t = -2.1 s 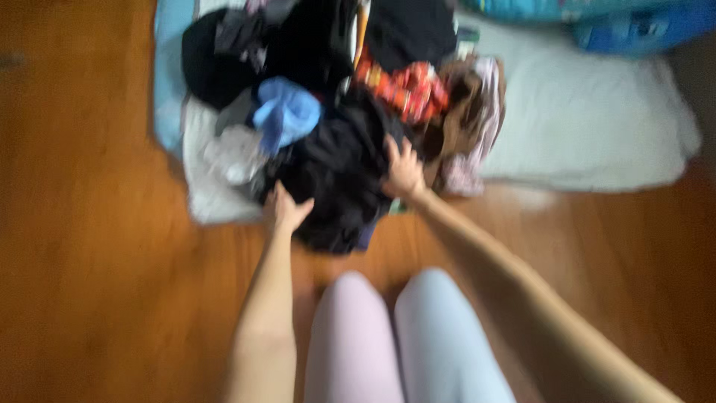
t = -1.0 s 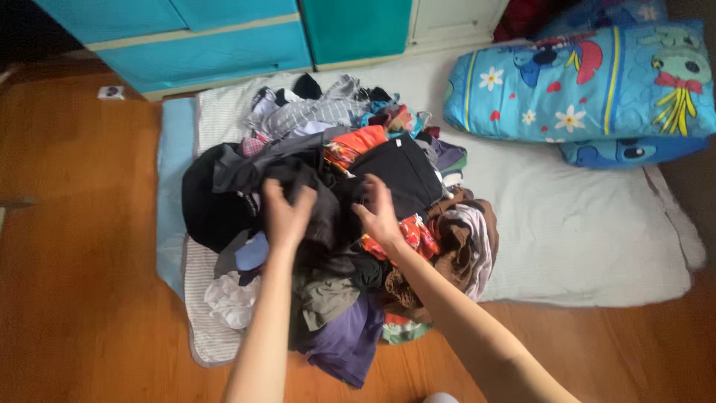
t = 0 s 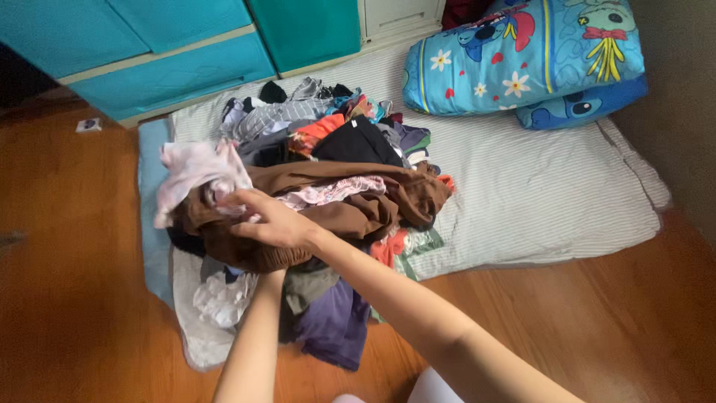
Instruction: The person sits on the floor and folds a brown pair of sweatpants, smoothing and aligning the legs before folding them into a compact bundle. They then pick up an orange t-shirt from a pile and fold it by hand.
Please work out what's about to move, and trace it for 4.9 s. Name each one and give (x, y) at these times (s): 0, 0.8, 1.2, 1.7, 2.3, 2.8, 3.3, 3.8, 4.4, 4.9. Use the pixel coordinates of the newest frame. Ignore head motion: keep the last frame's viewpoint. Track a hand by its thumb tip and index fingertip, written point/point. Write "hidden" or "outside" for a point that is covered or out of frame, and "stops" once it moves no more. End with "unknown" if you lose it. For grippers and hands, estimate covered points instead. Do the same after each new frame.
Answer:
brown sweatpants: (319, 210) (403, 371) outside (330, 299) (356, 327) (384, 297) (458, 315) (563, 360) (502, 305) (433, 306)
pink patterned garment: (224, 179) (333, 340) (347, 392) (340, 270) stops
left hand: (298, 215)/(278, 220) outside outside/(369, 395) (308, 362)/(300, 345) outside/(402, 396) (359, 281)/(368, 271) (432, 302)/(446, 307) (523, 302)/(520, 291) (451, 293)/(462, 289) (387, 308)/(397, 291)
right hand: (241, 232)/(226, 206) (398, 331)/(380, 340) (396, 292)/(383, 268) (384, 279)/(382, 271) (359, 282)/(358, 281) (368, 318)/(372, 324) (487, 326)/(496, 275) (580, 327)/(558, 309) (524, 280)/(498, 280) (464, 295)/(453, 278)

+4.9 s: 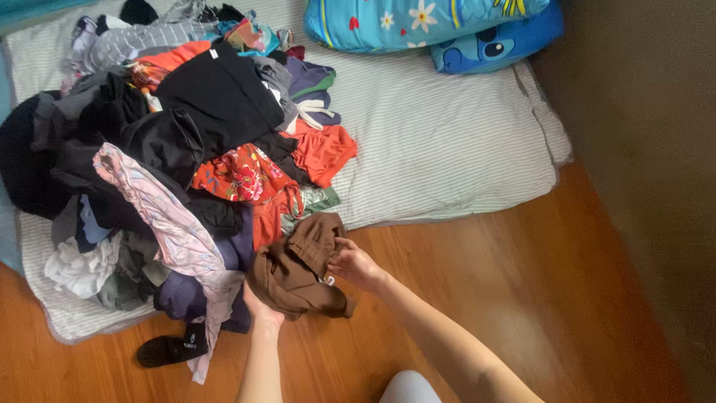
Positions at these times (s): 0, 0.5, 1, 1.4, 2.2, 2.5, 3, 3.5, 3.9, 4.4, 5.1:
brown sweatpants: (300, 269) (300, 283) (301, 287) (299, 350) outside outside outside outside outside outside outside
left hand: (249, 273)/(266, 254) (273, 307)/(262, 304) (267, 319)/(260, 308) (288, 366)/(261, 333) outside outside outside outside outside outside outside
right hand: (339, 256)/(334, 239) (305, 273)/(308, 272) (315, 267)/(310, 270) (334, 319)/(310, 325) outside outside/(371, 389) outside outside outside outside/(328, 402) outside

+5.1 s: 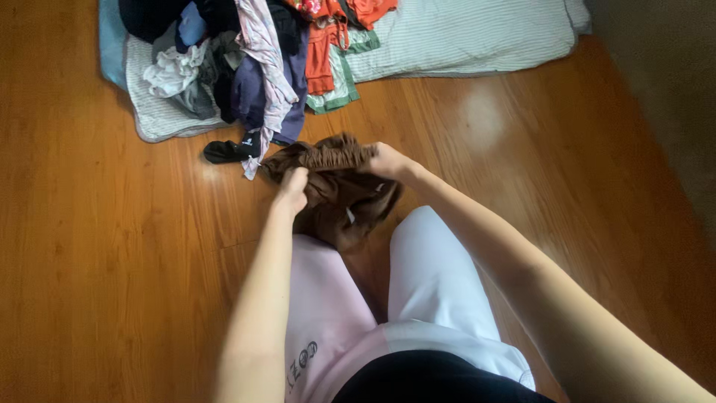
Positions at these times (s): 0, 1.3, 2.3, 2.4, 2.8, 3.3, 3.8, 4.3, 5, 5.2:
brown sweatpants: (336, 193) (324, 186) (337, 193) (339, 190) (320, 197) (342, 197) (352, 188) (357, 180) (390, 176) (370, 177)
left hand: (315, 166)/(324, 161) (280, 145)/(275, 151) (327, 133)/(330, 137) (333, 138)/(327, 143) (282, 144)/(298, 147) (339, 161)/(333, 163) (323, 150)/(325, 156) (326, 170)/(310, 159) (365, 130)/(373, 127) (331, 136)/(341, 139)
right hand: (361, 168)/(353, 160) (352, 152)/(341, 156) (346, 159)/(341, 151) (347, 153)/(342, 154) (367, 149)/(365, 149) (356, 156)/(356, 167) (379, 135)/(370, 145) (407, 119)/(395, 121) (363, 147)/(357, 144) (350, 154)/(344, 154)

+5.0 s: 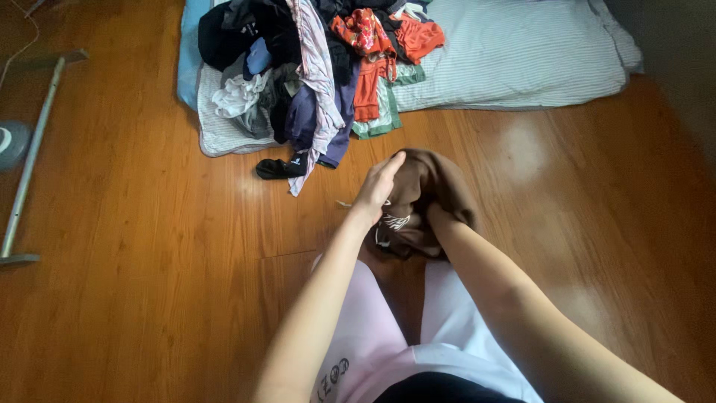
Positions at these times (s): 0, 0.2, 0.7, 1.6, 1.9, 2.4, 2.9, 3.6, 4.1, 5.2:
brown sweatpants: (420, 201) (400, 202) (387, 209) (375, 211) (373, 211) (364, 207) (374, 202) (386, 209) (388, 212) (391, 215)
left hand: (399, 156)/(406, 154) (365, 161)/(374, 164) (348, 162)/(349, 166) (347, 179)/(360, 178) (342, 170)/(359, 171) (318, 178)/(312, 165) (358, 166)/(370, 174) (378, 170)/(382, 159) (374, 179)/(377, 188) (363, 195)/(363, 175)
right hand: (395, 173)/(389, 170) (382, 178)/(376, 178) (384, 156)/(382, 151) (369, 216)/(361, 217) (369, 190)/(359, 190) (375, 173)/(380, 174) (376, 152)/(367, 160) (395, 183)/(390, 175) (415, 163)/(423, 156) (402, 193)/(393, 165)

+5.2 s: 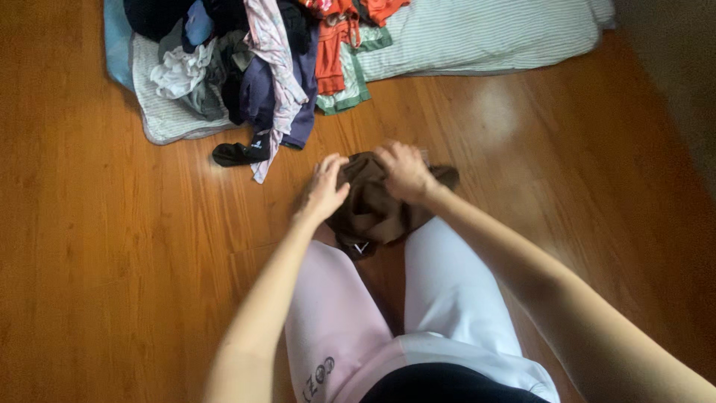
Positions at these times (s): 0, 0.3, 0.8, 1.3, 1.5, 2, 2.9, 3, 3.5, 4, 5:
brown sweatpants: (378, 204) (385, 195) (363, 183) (357, 194) (357, 210) (379, 192) (352, 195) (363, 199) (375, 199) (361, 193) (327, 182)
left hand: (347, 184)/(344, 162) (344, 197)/(343, 187) (350, 207)/(333, 194) (299, 153)/(308, 153) (355, 147)/(346, 159) (359, 230)/(338, 212) (323, 144)/(305, 130) (312, 159)/(299, 152) (327, 167)/(339, 164) (321, 150)/(327, 148) (253, 179)/(247, 182)
right hand: (389, 180)/(377, 150) (356, 230)/(349, 195) (374, 151)/(364, 156) (388, 167)/(394, 121) (356, 185)/(350, 163) (391, 124)/(376, 124) (388, 159)/(369, 148) (401, 148)/(384, 150) (392, 154)/(391, 153) (337, 184)/(332, 186) (352, 116)/(355, 108)

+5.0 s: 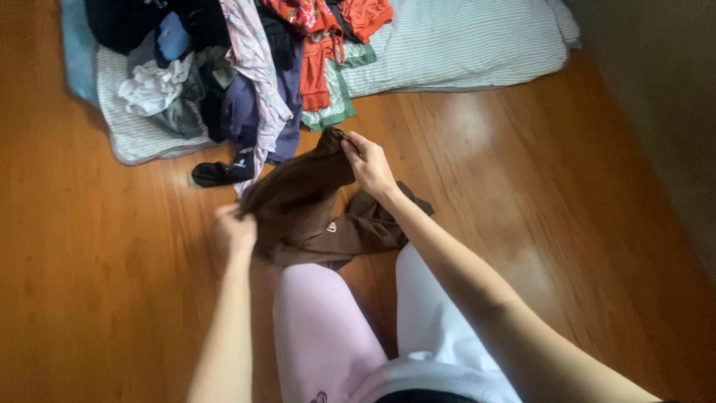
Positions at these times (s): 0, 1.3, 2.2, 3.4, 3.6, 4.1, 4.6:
brown sweatpants: (319, 207) (360, 229) (364, 256) (359, 246) (355, 237) (352, 223) (342, 221)
left hand: (242, 206)/(235, 209) (340, 227)/(351, 218) (338, 191)/(338, 185) (326, 213)/(311, 199) (312, 202)/(307, 197) (310, 231)/(288, 219) (300, 202)/(297, 199)
right hand: (344, 143)/(346, 135) (342, 207)/(340, 197) (345, 217)/(332, 193) (375, 215)/(366, 199) (375, 203)/(363, 182) (359, 224)/(375, 190) (355, 229)/(349, 221)

